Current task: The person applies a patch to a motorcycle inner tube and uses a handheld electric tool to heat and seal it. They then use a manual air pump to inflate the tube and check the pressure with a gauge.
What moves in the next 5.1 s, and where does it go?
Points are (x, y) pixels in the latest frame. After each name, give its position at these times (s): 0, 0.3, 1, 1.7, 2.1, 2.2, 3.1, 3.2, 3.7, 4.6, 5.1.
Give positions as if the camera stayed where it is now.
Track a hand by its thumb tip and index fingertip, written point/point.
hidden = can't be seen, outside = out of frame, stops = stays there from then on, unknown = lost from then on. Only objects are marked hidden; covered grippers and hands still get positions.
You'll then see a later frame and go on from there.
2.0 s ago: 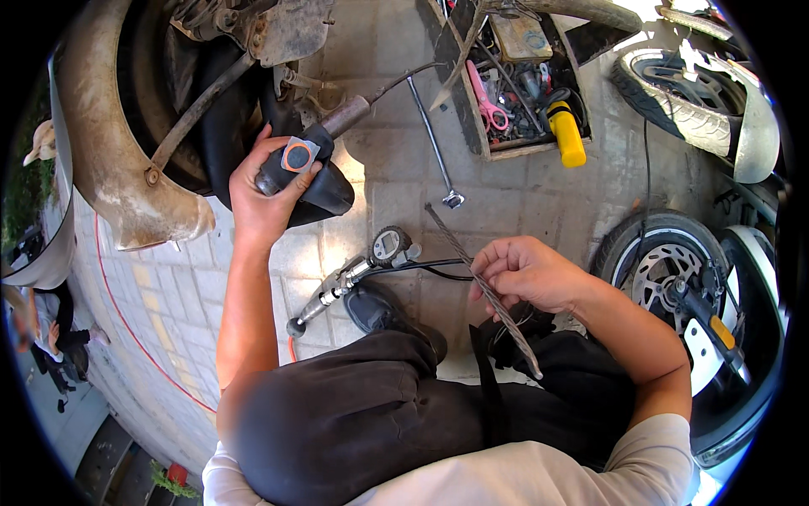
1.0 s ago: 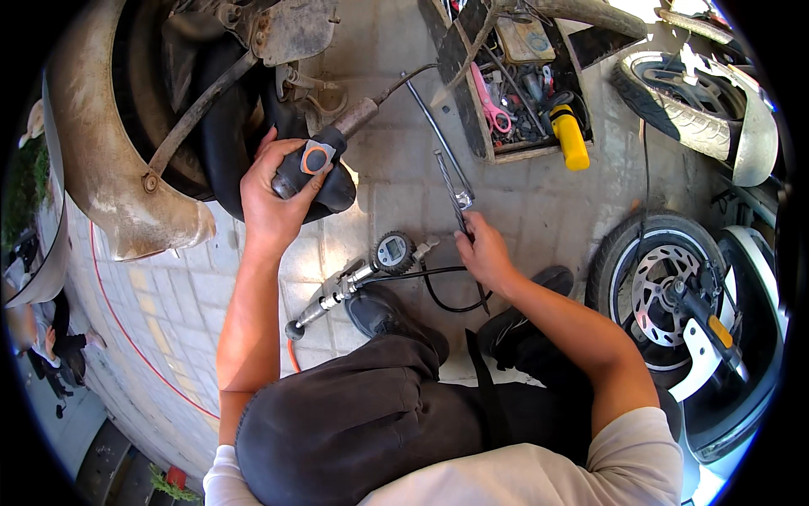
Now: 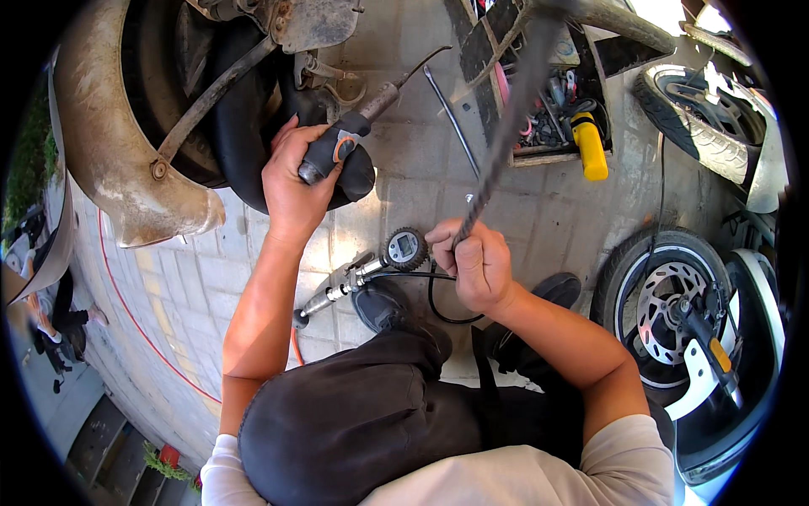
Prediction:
hammer with twisted steel handle: (506, 139) (558, 201) (369, 150) (365, 169) (450, 134) (389, 160) (389, 135) (461, 171) (502, 130) (373, 174) (375, 163)
metal cylindrical tool with thin curved tail: (372, 109) (376, 108) (370, 116) (378, 111) (378, 115) (383, 111) (377, 112) (382, 116) (382, 113) (379, 115) (386, 116)
left hand: (338, 156)/(328, 134) (339, 154)/(331, 130) (337, 154)/(328, 132) (337, 156)/(330, 133) (348, 155)/(332, 134) (348, 155)/(332, 134) (343, 155)/(330, 136) (347, 155)/(336, 135) (353, 154)/(335, 137) stops
right hand: (443, 230)/(431, 245) (446, 234)/(431, 249) (429, 231)/(428, 251) (423, 222)/(427, 241) (448, 226)/(438, 247) (438, 224)/(435, 244) (428, 230)/(429, 249) (442, 235)/(434, 252) (452, 230)/(440, 253) (430, 232)/(429, 250) (425, 226)/(427, 248)

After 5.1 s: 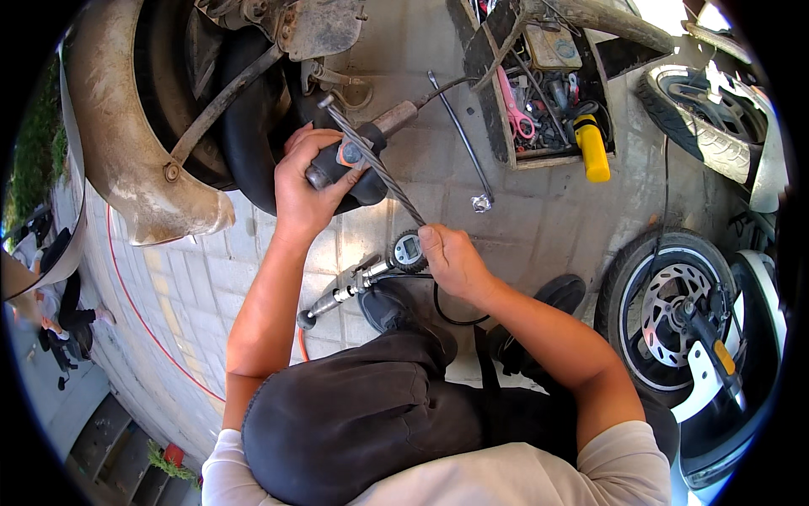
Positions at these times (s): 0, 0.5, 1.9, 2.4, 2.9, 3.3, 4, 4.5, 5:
hammer with twisted steel handle: (379, 168) (391, 177) (364, 174) (367, 170) (380, 170) (427, 140) (382, 159) (373, 175) (373, 191)
metal cylindrical tool with thin curved tail: (389, 123) (388, 122) (381, 126) (378, 120) (381, 118) (385, 122) (384, 133) stops
right hand: (428, 229)/(431, 250) (426, 235)/(428, 252) (425, 234)/(427, 250) (421, 226)/(428, 247) (424, 226)/(431, 246) (431, 234)/(430, 253) (440, 228)/(440, 251) (436, 233)/(439, 257) (425, 246)/(430, 262)

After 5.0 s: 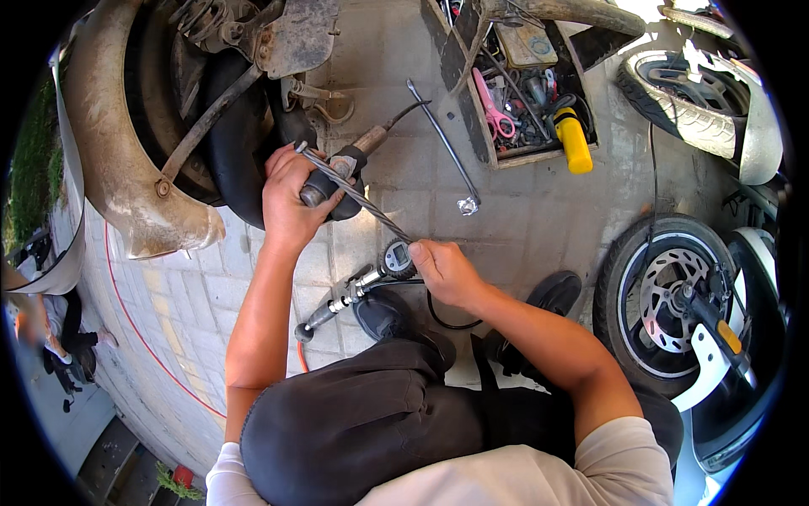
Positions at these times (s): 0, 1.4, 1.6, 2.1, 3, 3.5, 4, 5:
hammer with twisted steel handle: (359, 199) (517, 116) stops
metal cylindrical tool with thin curved tail: (364, 145) (506, 140) (544, 100) (528, 70) stops
black rubber inner tube: (240, 177) (275, 201) (273, 200) (273, 200) (274, 203) (282, 230) (274, 221) (281, 215)
tire inflator with digital gauge and hose: (398, 258) (398, 258) (398, 258) (400, 257) (366, 271) (367, 275) (369, 274) (376, 274)
left hand: (341, 184)/(325, 166) (382, 216)/(345, 172) (381, 217)/(358, 171) (377, 277)/(364, 253) (330, 221)/(315, 196) (348, 256)/(341, 241) (353, 264)/(344, 250) (350, 250)/(356, 236)
right hand: (414, 250)/(422, 266) (499, 162)/(484, 168) (532, 141)/(542, 134) (440, 260)/(443, 243) (371, 195)/(370, 206) (353, 217)/(363, 227) (360, 241)/(368, 250) (522, 21)/(512, 35)

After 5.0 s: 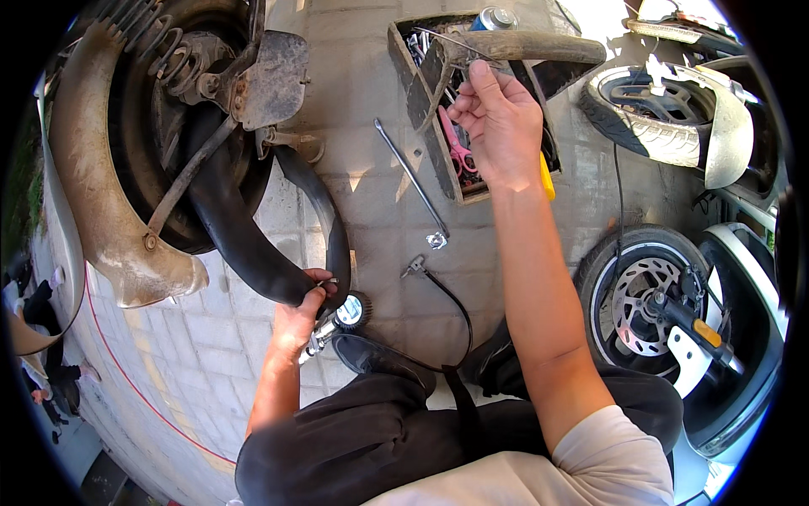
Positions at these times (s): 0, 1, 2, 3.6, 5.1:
small valve core tool: (470, 78) (356, 282) (345, 280) (351, 274) (353, 279)
left hand: (324, 290)/(329, 276) (333, 290)/(334, 283) (330, 289)/(328, 278) (341, 285)/(340, 282) (339, 286)/(335, 280)
right hand: (480, 63)/(471, 76) (359, 289)/(362, 279) (345, 278)/(355, 285) (347, 295)/(352, 281) (345, 285)/(337, 274)

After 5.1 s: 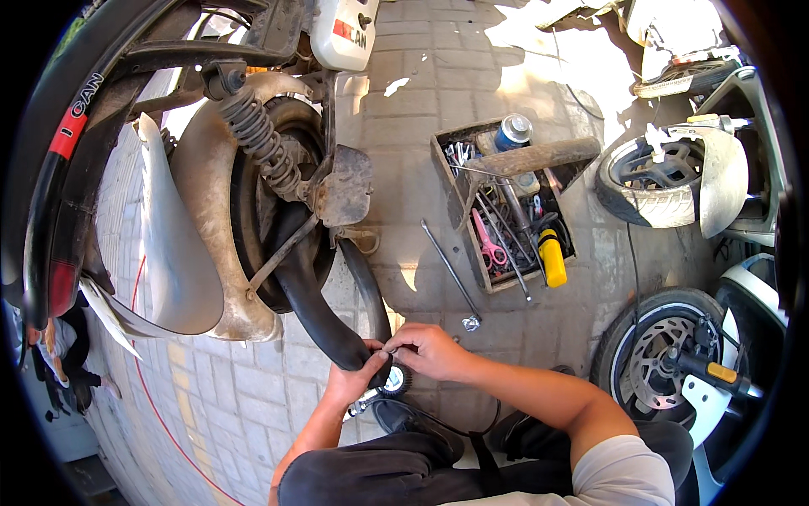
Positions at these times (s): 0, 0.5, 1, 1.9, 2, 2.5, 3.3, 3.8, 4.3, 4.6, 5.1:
black rubber inner tube: (322, 323) (318, 326) (313, 319) (321, 320) (322, 320) (328, 330) (327, 330) (327, 328) (326, 326) (324, 325) (297, 330)
wooden toolbox full of tools: (503, 205) (503, 205) (504, 203) (528, 139) stops
small valve core tool: (397, 349) (390, 345) (390, 344) (401, 333) (398, 332) (400, 338) (390, 344) (392, 340) (393, 345) (398, 340) (462, 279)
left hand: (384, 355)/(381, 351) (380, 354)/(377, 351) (380, 353)/(377, 350) (391, 345)/(387, 342) (391, 345)/(387, 341) (384, 352)/(383, 346) (378, 354)/(375, 352) (378, 354)/(374, 350) (377, 353)/(374, 350) (376, 351)/(372, 348) (340, 346)/(325, 335)
right hand: (390, 353)/(384, 345) (400, 351)/(393, 331) (478, 294)/(485, 263) (403, 322)/(413, 336) (399, 330)/(404, 336) (393, 341)/(393, 336) (391, 351)/(382, 342) (392, 346)/(391, 340) (387, 351)/(387, 348) (393, 342)/(396, 340) (456, 263)/(448, 271)

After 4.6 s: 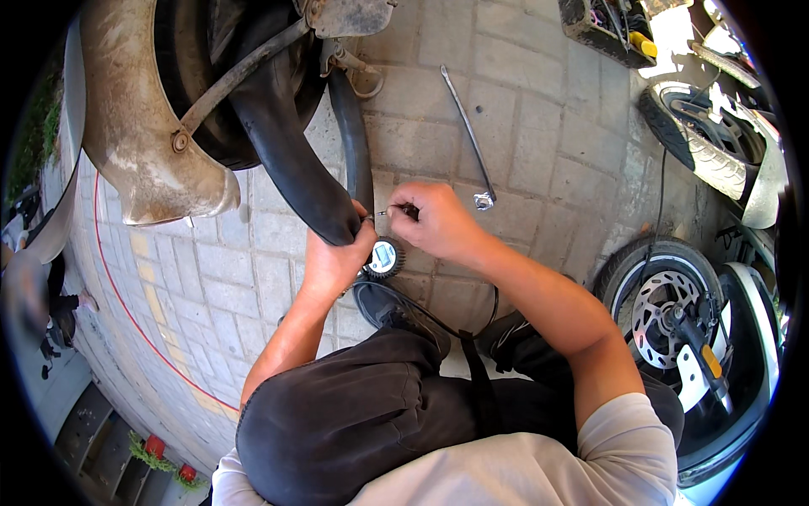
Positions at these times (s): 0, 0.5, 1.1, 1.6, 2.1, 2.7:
black rubber inner tube: (303, 185) (268, 193) (264, 208) stops
tire inflator with digital gauge and hose: (383, 257) (383, 257) (376, 258) (376, 260) (348, 262) (238, 354)
long steel tire lever: (470, 129) (470, 129) (470, 129) (470, 129) (466, 134) (564, 50)
small valve core tool: (402, 210) (492, 145) (509, 81) (535, 59) (526, 55) (526, 55)
crumpled silver foil scrap: (483, 200) (483, 200) (483, 200) (483, 200) (483, 200) (467, 207)
left hand: (371, 222)/(365, 218) (322, 213)/(304, 198) (341, 294)/(332, 262) (344, 301)/(327, 262) (326, 307)/(316, 281) (243, 391)/(232, 377)
right hand: (394, 212)/(398, 210) (487, 124)/(474, 132) (501, 84)/(509, 83) (528, 61)/(536, 56) (469, 157)/(475, 146) (479, 213)/(474, 205)

